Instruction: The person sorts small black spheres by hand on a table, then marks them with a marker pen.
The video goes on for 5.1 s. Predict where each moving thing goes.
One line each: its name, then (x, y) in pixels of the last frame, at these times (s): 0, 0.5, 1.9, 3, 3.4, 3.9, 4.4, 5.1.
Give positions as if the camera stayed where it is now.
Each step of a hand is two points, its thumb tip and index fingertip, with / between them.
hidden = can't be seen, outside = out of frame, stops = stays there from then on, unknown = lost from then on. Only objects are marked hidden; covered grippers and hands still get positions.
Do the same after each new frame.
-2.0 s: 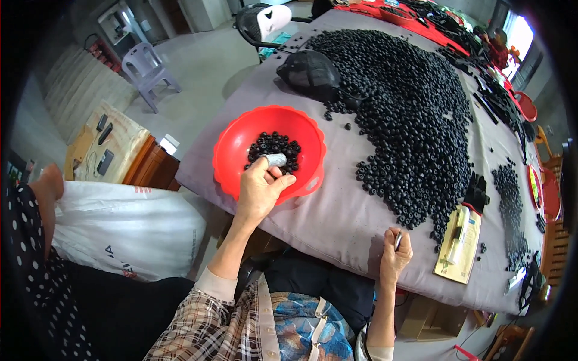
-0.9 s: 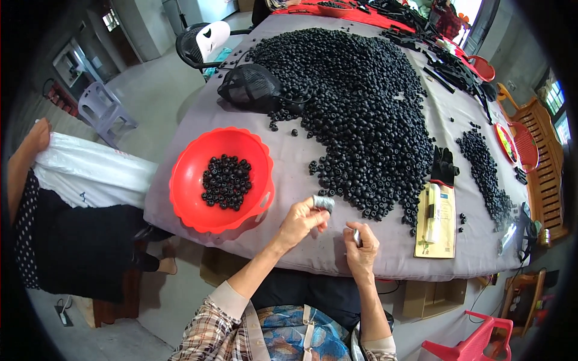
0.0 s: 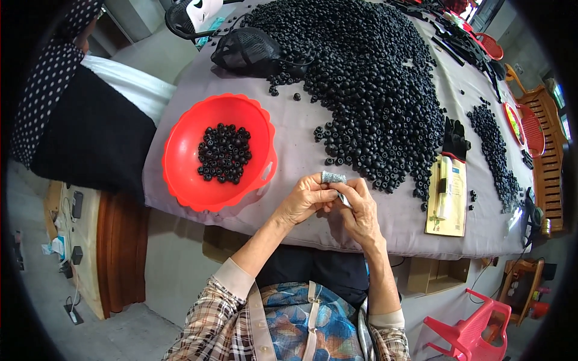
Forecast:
left hand: (333, 189)/(340, 183) (334, 194)/(340, 190) (336, 194)/(342, 190) (335, 191)/(340, 189) (335, 193)/(341, 191) stops
right hand: (344, 205)/(338, 184) (347, 203)/(339, 184) (340, 208)/(345, 198) (339, 208)/(344, 193) (339, 210)/(344, 195) stops

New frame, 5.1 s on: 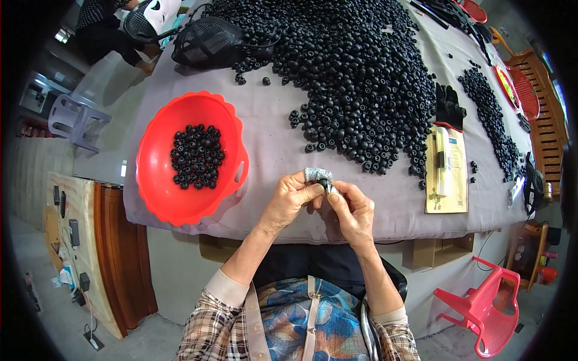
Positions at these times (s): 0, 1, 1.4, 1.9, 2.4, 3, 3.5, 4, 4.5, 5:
small metal blade tool: (331, 190) (336, 201) (341, 200) (339, 198) (376, 123) (370, 177) (361, 179) (391, 171) (367, 183) (348, 181)
small black bead: (323, 183) (319, 181) (322, 180) (320, 177) (320, 180) (290, 200) hidden hidden hidden hidden
left hand: (322, 186)/(328, 183) (315, 181)/(324, 177) (319, 181)/(326, 176) (316, 177)/(324, 174) (317, 180)/(324, 176) (289, 207)/(293, 190) (213, 170)/(206, 160) (305, 177)/(302, 166) (314, 150)/(313, 143) (309, 158)/(312, 146)
right hand: (329, 195)/(330, 187) (321, 191)/(322, 182) (326, 189)/(327, 182) (324, 187)/(328, 176) (356, 115)/(355, 104) (352, 167)/(346, 168) (343, 173)/(340, 173) (371, 158)/(365, 155) (349, 175)/(344, 174) (327, 172)/(325, 157)

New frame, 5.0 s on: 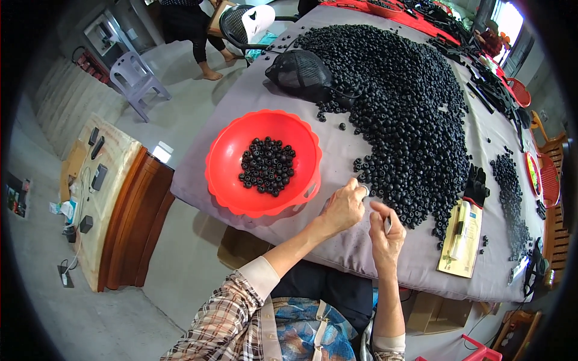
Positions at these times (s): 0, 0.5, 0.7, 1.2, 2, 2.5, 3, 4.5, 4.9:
small metal blade tool: (387, 225) (378, 232) (372, 232) (383, 228) (387, 227) (370, 226) (366, 227) stops
left hand: (358, 200)/(363, 191) (368, 215)/(374, 209) (365, 217)/(373, 209) (366, 219)/(373, 212) (365, 225)/(371, 221) (360, 216)/(365, 212) (361, 217)/(365, 214) stops
right hand: (374, 213)/(375, 201) (367, 225)/(372, 211) (365, 229)/(370, 213) (368, 220)/(369, 220) (374, 218)/(371, 226) (367, 230)/(371, 220) (364, 230)/(367, 221) stops

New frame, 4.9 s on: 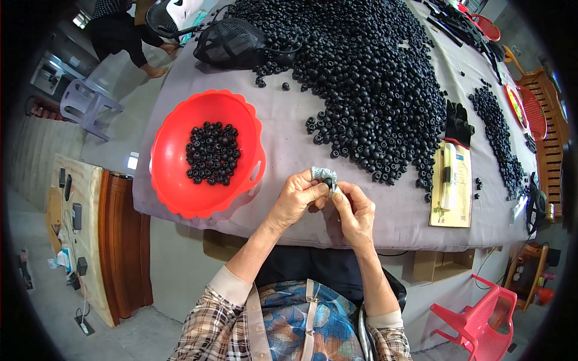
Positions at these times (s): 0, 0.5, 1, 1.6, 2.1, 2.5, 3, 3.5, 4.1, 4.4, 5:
small metal blade tool: (335, 189) (337, 196) (340, 205) (359, 207) (360, 206) (349, 205) (342, 202) (350, 200) (343, 199) (344, 198) (350, 200)
small black bead: hidden hidden hidden hidden hidden (339, 191) (334, 189) (336, 188) (329, 182) stops
left hand: (328, 185)/(332, 183) (322, 181)/(328, 180) (327, 182)/(333, 179) (282, 167)/(271, 167) (333, 155)/(330, 145) (334, 192)/(336, 188) (328, 186)/(331, 187) (330, 189)/(335, 188) (323, 181)/(330, 184) (321, 181)/(330, 181) (325, 187)/(332, 183)
right hand: (333, 197)/(334, 188) (331, 192)/(328, 176) (333, 199)/(332, 190) (346, 198)/(349, 196) (346, 197)/(350, 194) (338, 200)/(339, 186) (330, 197)/(334, 183) (338, 197)/(335, 181) (335, 193)/(333, 177) (336, 193)/(332, 179) (333, 195)/(339, 186)

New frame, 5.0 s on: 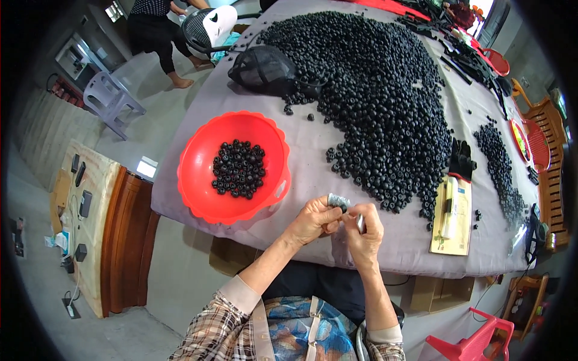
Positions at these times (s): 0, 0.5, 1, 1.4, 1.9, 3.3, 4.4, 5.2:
small metal blade tool: (360, 223) (350, 220) (349, 222) (348, 221) (347, 220) (357, 214) (346, 222) (346, 219)
right hand: (345, 218)/(352, 210) (346, 227)/(351, 215) (346, 228)/(351, 217) (345, 227)/(350, 216) (344, 226)/(348, 216) (348, 214)/(349, 223) (342, 228)/(346, 216) (343, 226)/(345, 217)

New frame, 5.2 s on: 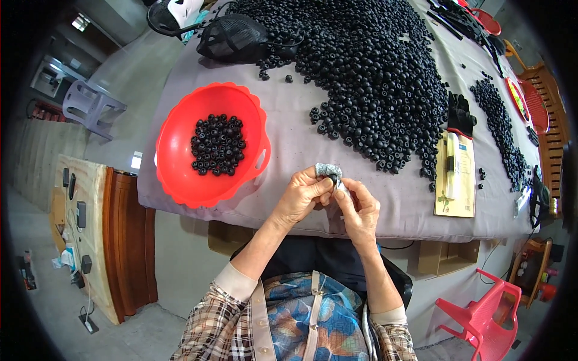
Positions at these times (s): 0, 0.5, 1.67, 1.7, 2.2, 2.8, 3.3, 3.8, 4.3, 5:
small black bead: (332, 179) (260, 158) hidden hidden hidden hidden hidden hidden hidden hidden
left hand: (331, 179)/(337, 177) (260, 160)/(258, 147) (326, 166)/(329, 160) (325, 172)/(329, 166) (326, 177)/(331, 173) (323, 176)/(329, 171) (323, 171)/(328, 168) (326, 176)/(331, 171) (328, 176)/(333, 174) (328, 179)/(333, 178)
right hand: (337, 194)/(338, 183) (347, 189)/(345, 184) (339, 191)/(344, 181) (337, 188)/(343, 177) (335, 179)/(338, 173) (336, 185)/(330, 169) (331, 189)/(332, 175) (332, 193)/(335, 180) stops

